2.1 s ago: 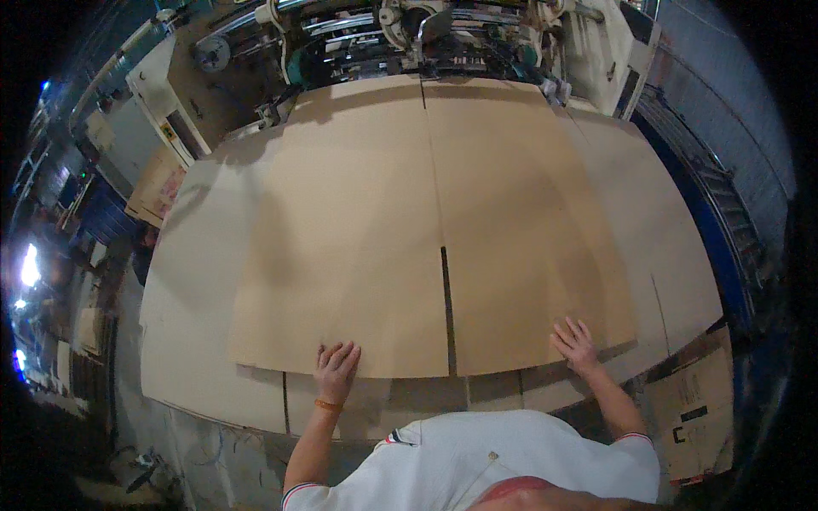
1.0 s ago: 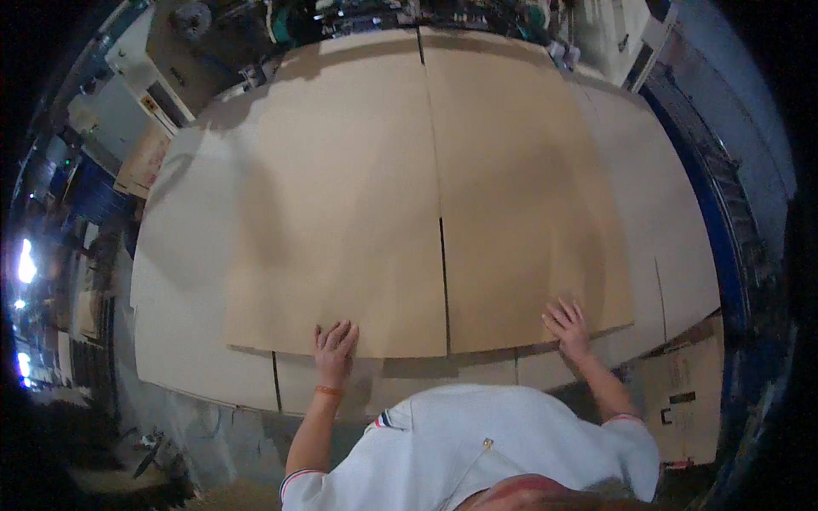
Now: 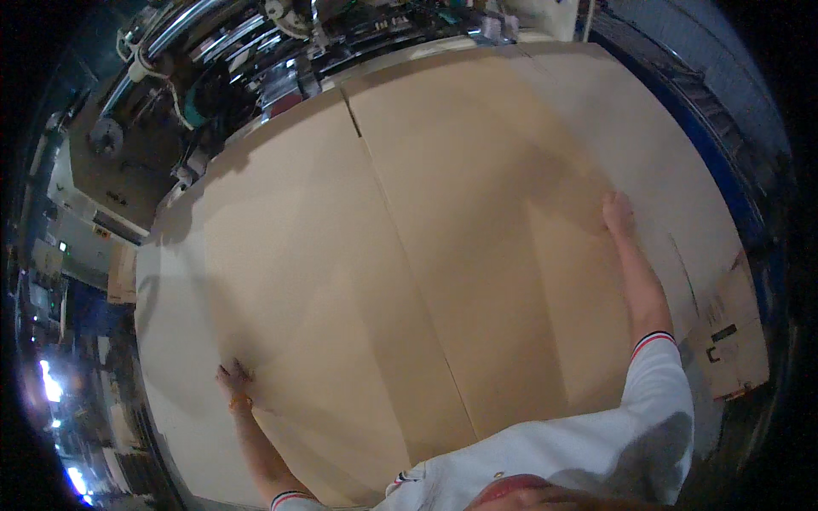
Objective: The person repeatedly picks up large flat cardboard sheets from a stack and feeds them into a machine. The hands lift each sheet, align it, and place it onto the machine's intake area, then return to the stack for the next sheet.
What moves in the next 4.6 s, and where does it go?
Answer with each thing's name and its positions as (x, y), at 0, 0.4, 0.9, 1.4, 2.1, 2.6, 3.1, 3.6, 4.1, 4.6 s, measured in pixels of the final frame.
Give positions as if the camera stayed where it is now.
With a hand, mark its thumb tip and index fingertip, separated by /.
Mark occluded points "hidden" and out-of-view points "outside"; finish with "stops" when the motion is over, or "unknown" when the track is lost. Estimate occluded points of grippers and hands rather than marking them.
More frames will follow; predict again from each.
large slotted cardboard sheet: (409, 262) (404, 254) (391, 306) (384, 254) (345, 356) (353, 326) (444, 268) (367, 294) (388, 278) (393, 302)
left hand: (234, 357)/(238, 362) (193, 360)/(209, 360) (143, 423)/(154, 415) (207, 483)/(206, 468) (100, 429)/(112, 410) (110, 412)/(116, 396) (119, 407)/(123, 394) (179, 464)/(182, 452) (213, 476)/(213, 467) (314, 416)/(289, 402)
right hand: (611, 192)/(618, 192) (627, 160)/(630, 173) (732, 153)/(719, 165) (725, 299)/(711, 279) (754, 171)/(724, 177) (749, 158)/(719, 155) (743, 121)/(735, 128) (714, 234)/(711, 225) (710, 273)/(714, 265) (559, 294)/(572, 267)

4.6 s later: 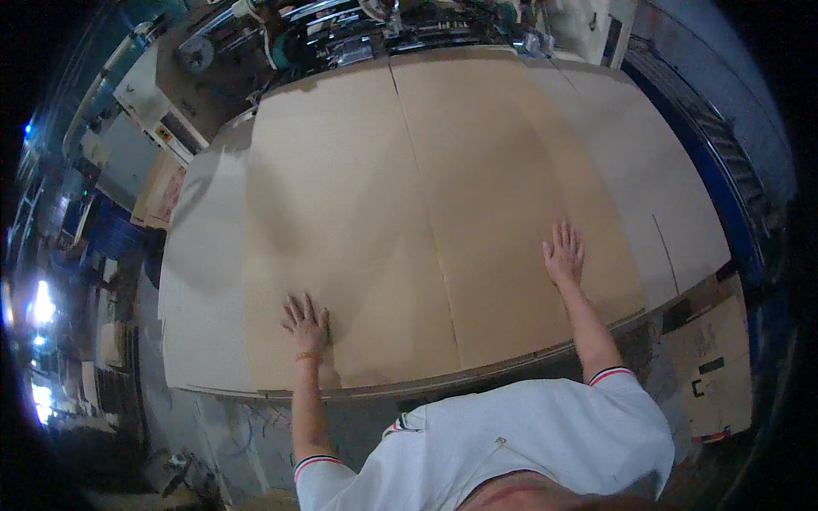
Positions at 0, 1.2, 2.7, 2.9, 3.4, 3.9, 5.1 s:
large slotted cardboard sheet: (426, 211) (441, 222) (507, 188) (523, 197) (472, 197) (513, 196) (441, 169)
left hand: (327, 307)/(309, 291) (381, 376)/(380, 367) (355, 351)/(339, 327) (245, 365)/(226, 335) (267, 367)/(256, 359) (333, 346)/(318, 328) (333, 324)/(336, 311)
right hand: (558, 242)/(570, 224) (544, 341)/(545, 321) (698, 234)/(702, 238) (709, 241)/(711, 247) (657, 253)/(667, 248) (711, 255)/(719, 252) (600, 283)/(593, 270)

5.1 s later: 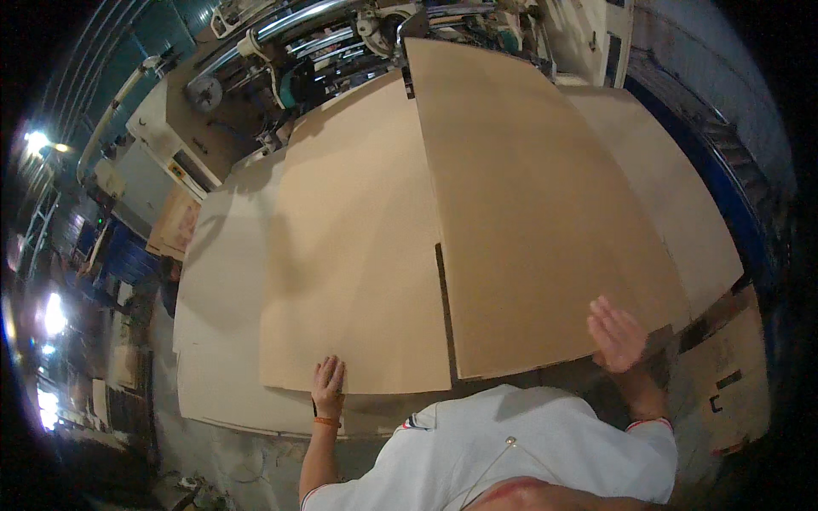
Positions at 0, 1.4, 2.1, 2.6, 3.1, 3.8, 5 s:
large slotted cardboard sheet: (437, 224) (437, 171) (424, 145) (423, 132) (420, 114) (416, 100) (365, 93)
large slotted cardboard sheet: hidden (453, 359) (453, 359) (453, 359) (453, 359) (453, 359) (395, 294)
left hand: (341, 372)/(344, 360) (376, 327)/(368, 299) (342, 294)/(345, 283) (343, 264)/(345, 255) (335, 211)/(337, 200) (338, 186)/(337, 169) (265, 404)/(256, 415)
right hand: (598, 328)/(591, 316) (551, 287)/(551, 262) (561, 250)/(557, 235) (557, 217)/(553, 209) (534, 165)/(529, 157) (511, 140)/(511, 127) (610, 338)/(622, 329)

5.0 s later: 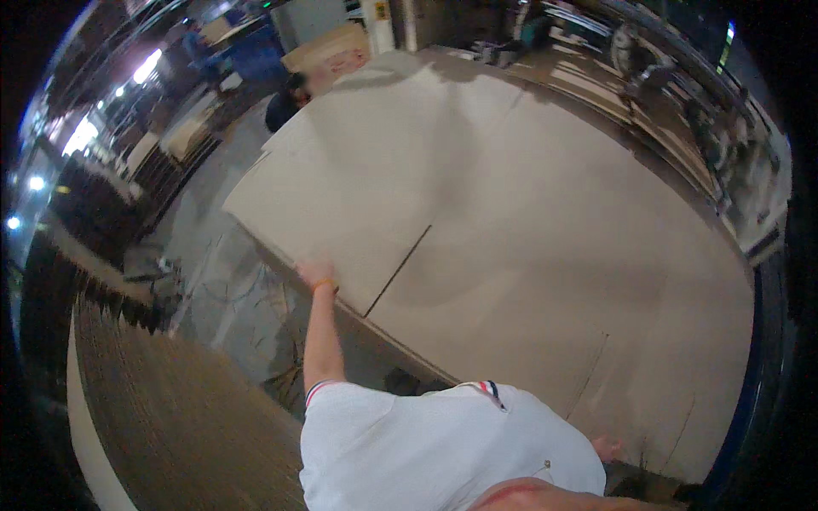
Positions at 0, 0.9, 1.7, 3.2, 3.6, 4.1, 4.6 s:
large slotted cardboard sheet: (498, 255) (568, 256) (586, 276) (580, 276) (590, 254) (612, 257) (602, 243)
left hand: (320, 253)/(302, 255) (320, 221)/(316, 201) (414, 320)/(425, 302) (323, 186)/(318, 176) (317, 181)/(313, 172) (424, 223)/(434, 204) (472, 327)/(493, 317)
right hand: (608, 432)/(619, 435) (620, 403)/(625, 402) (625, 198)/(616, 211) (638, 505)/(637, 499) (654, 484)/(656, 481) (682, 411)/(698, 396) (589, 395)/(591, 374)

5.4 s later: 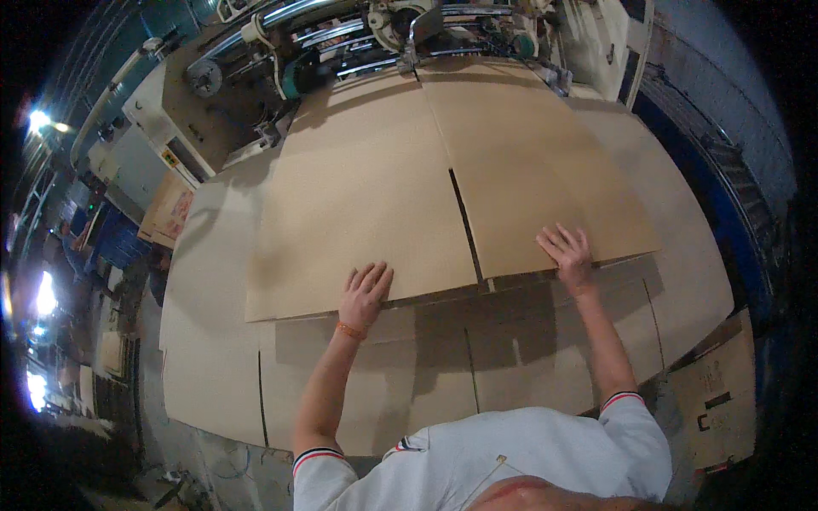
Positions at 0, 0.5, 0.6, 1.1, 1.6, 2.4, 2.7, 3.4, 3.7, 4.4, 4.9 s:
large slotted cardboard sheet: (447, 164) (450, 167) (446, 164) (442, 145) (435, 119) (423, 86) (423, 86) (423, 86) (423, 86) (423, 86) hidden
large slotted cardboard sheet: (447, 351) (447, 351) (447, 351) (447, 351) (447, 351) (447, 351) (447, 351) (447, 351) (342, 320) (353, 313) (440, 292)
left hand: (387, 292)/(389, 273) (367, 325)/(361, 304) (364, 322)/(356, 303) (343, 266)/(345, 258) (344, 207)/(348, 197) (367, 226)/(352, 210) (388, 282)/(376, 265) (260, 403)/(247, 418) (240, 405)/(238, 419) (199, 413)/(198, 408) (317, 454)/(305, 430)
right hand: (549, 262)/(541, 240) (554, 298)/(555, 272) (553, 291)/(556, 269) (554, 256)/(558, 232) (528, 196)/(535, 175) (527, 173)/(544, 153) (534, 225)/(551, 203) (596, 363)/(617, 353) (619, 361)/(638, 355) (593, 351)/(609, 348) (497, 198)/(466, 214)

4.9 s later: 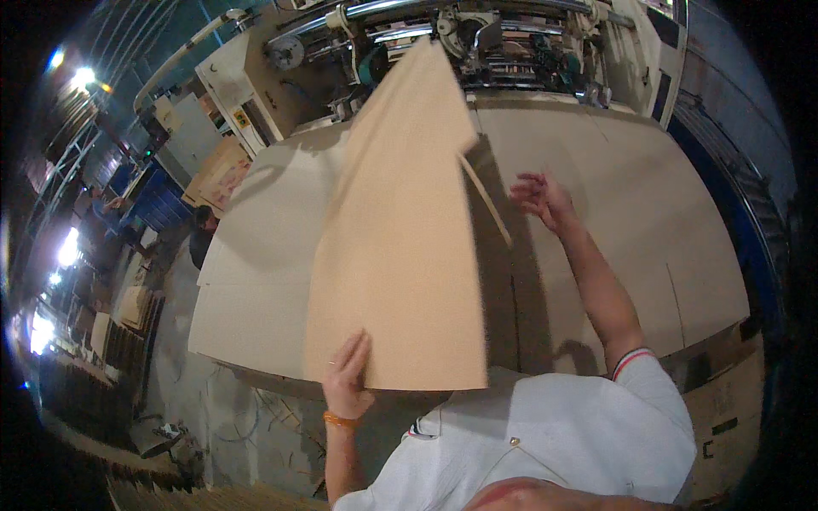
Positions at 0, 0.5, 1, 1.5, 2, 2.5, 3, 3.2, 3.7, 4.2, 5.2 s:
large slotted cardboard sheet: (492, 243) (494, 231) (490, 236) (504, 247) (493, 243) (518, 230) (512, 234) (497, 220) (496, 205) (513, 208) (512, 213)
thin cardboard scrap strip: (487, 201) (480, 223) (472, 248) hidden hidden hidden hidden hidden hidden hidden hidden
left hand: (364, 374)/(362, 340) (370, 368)/(373, 345) (351, 361)/(346, 344) (302, 354)/(291, 338) (170, 274)/(167, 284) (176, 302)/(175, 292) (219, 300)/(216, 295) (245, 276)/(242, 276) (279, 261)/(274, 255) (396, 314)/(403, 291) (459, 338)/(469, 319)
right hand: (545, 163)/(519, 176) (482, 138)/(473, 151) (459, 206)/(463, 229) (676, 288)/(677, 285) (692, 343)/(694, 343) (727, 321)/(721, 320) (704, 355)/(705, 352) (666, 360)/(670, 355) (655, 326)/(661, 315) (664, 292)/(671, 265) (593, 327)/(583, 310)

